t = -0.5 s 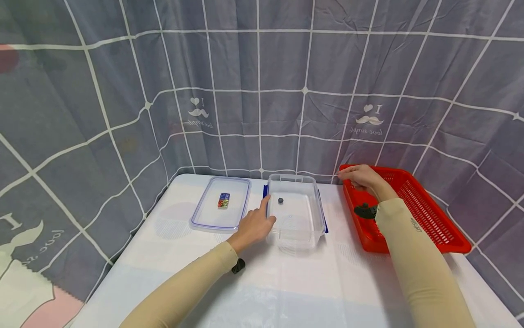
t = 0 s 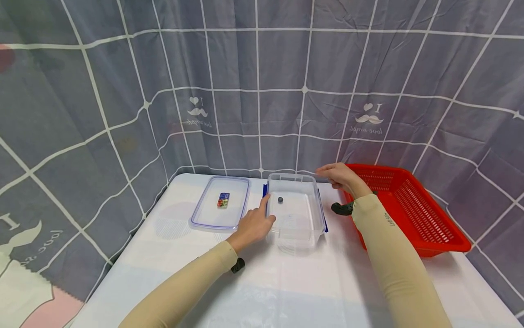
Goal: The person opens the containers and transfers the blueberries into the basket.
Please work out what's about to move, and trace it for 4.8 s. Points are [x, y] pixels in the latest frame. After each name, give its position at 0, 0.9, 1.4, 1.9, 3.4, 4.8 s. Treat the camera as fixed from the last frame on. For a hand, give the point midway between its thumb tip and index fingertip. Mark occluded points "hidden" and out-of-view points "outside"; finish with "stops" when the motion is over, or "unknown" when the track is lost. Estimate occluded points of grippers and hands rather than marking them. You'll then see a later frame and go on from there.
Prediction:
right hand: [314, 174] [284, 181] [279, 188] [278, 195] [278, 199] [293, 170]

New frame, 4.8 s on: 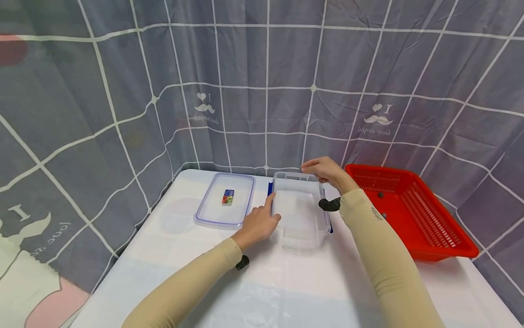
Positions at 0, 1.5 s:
right hand: [299, 170] [373, 190]

